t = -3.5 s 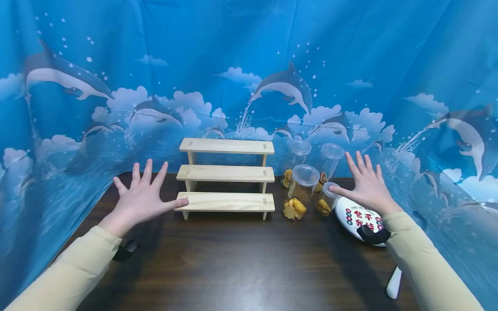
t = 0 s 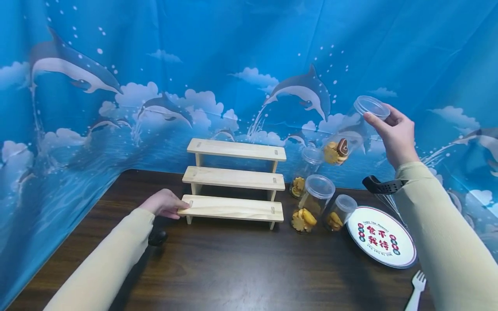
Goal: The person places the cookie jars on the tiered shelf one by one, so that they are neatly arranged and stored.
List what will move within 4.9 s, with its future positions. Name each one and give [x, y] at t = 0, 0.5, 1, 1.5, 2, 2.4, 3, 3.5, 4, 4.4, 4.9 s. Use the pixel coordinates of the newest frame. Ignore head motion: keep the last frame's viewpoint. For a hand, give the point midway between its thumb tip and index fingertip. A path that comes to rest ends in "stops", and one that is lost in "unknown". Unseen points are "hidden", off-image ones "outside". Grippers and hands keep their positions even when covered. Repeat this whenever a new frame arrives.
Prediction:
tall clear jar with heart cookie: [352, 130] [309, 122] [265, 118] [237, 120] [228, 120] stops
right hand: [366, 110] [318, 99] [270, 92] [240, 94] [227, 92] [233, 93] [278, 98] [312, 116] [328, 139] [327, 150] [315, 155]

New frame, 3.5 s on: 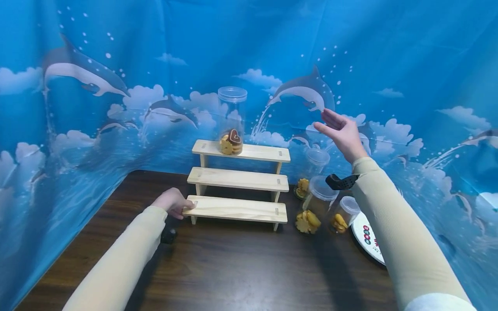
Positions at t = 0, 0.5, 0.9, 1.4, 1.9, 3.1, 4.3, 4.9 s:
tall clear jar with flower cookies: [310, 171] [310, 171] [310, 171] [310, 171] [312, 171] [321, 166] [313, 130] [282, 125]
right hand: [316, 116] [332, 139] [331, 151] [319, 156] [318, 157] [329, 149] [323, 108] [292, 102]

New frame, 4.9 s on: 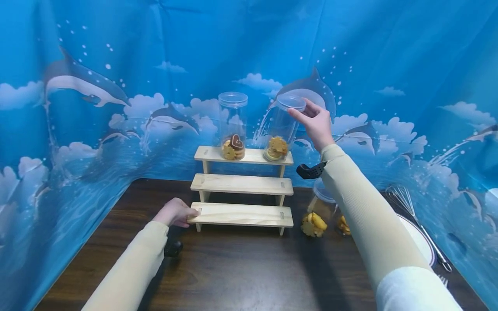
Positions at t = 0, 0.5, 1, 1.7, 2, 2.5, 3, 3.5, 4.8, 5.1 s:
tall clear jar with yellow pastries: [321, 210] [321, 210] [321, 210] [321, 210] [321, 210] [321, 210] [321, 210] [321, 207] [324, 186] [322, 178]
right hand: [293, 104] [282, 103] [282, 102] [319, 128] [328, 145] [327, 169] [326, 182] [326, 187] [334, 167] [333, 157]

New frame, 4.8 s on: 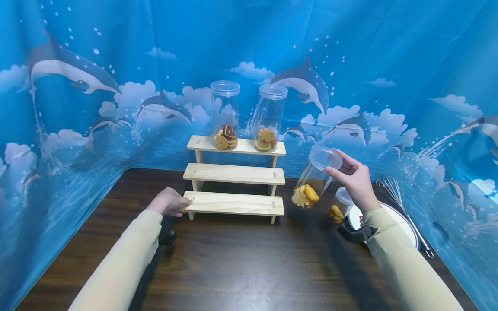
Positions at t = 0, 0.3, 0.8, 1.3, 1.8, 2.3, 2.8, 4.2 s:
tall clear jar with yellow pastries: [315, 177] [313, 168] [290, 162] [259, 154] [235, 149] [226, 148] stops
right hand: [325, 158] [324, 148] [298, 139] [263, 131] [236, 125] [226, 124] [225, 121] [286, 151]

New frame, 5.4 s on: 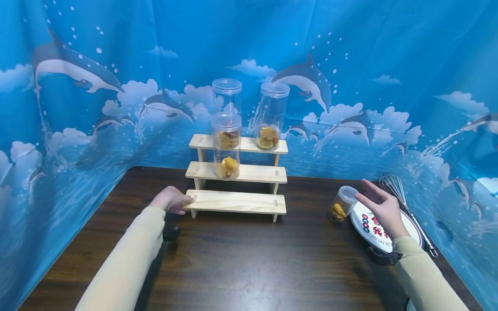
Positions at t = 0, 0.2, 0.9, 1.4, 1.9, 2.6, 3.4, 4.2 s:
small clear cookie jar: [343, 204] [343, 204] [344, 204] [344, 202] [336, 187] [298, 168] [266, 160] [264, 158]
right hand: [355, 188] [350, 190] [345, 191] [345, 189] [337, 173] [300, 153] [267, 144] [266, 142]

